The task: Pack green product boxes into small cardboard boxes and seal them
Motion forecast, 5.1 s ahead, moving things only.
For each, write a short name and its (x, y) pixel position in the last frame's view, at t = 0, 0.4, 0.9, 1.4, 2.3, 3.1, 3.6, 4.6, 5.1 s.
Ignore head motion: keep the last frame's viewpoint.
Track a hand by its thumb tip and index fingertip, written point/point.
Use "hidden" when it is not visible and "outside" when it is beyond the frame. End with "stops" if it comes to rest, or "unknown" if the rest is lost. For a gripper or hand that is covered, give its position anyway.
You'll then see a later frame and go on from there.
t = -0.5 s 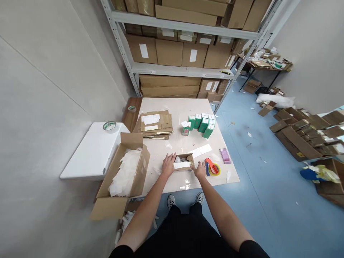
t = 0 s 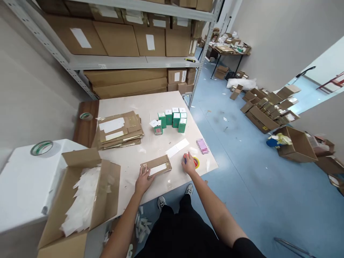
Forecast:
small cardboard box with white label: (156, 167) (163, 166) (163, 165) (163, 166) (161, 168) stops
orange and blue tape dispenser: (191, 161) (191, 161) (191, 162) (185, 163) (169, 165) (168, 169) (168, 169) (165, 166) (164, 166)
left hand: (153, 175)/(150, 170) (156, 175)/(157, 169) (155, 175)/(157, 169) (157, 174)/(159, 169) (156, 172)/(158, 166) (163, 161)/(164, 162) (161, 162)/(161, 164) (145, 170)/(146, 172) (147, 170)/(148, 173)
right hand: (183, 162)/(184, 155) (188, 162)/(189, 163) (187, 169)/(189, 164) unknown

